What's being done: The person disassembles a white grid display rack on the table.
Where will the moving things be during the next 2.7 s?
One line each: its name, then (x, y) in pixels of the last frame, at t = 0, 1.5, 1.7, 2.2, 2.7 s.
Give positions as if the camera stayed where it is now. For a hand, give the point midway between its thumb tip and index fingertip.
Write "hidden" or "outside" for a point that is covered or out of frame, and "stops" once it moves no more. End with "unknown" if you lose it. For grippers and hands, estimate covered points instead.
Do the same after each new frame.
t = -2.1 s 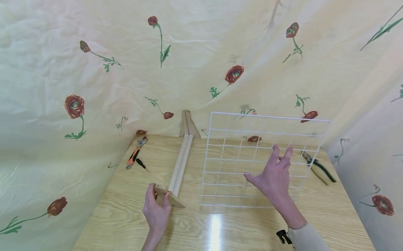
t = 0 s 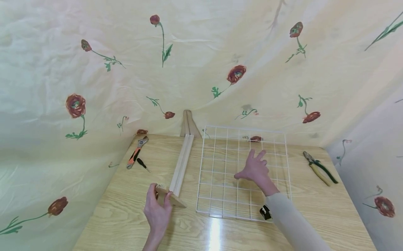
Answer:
right hand: (251, 163) (244, 168) stops

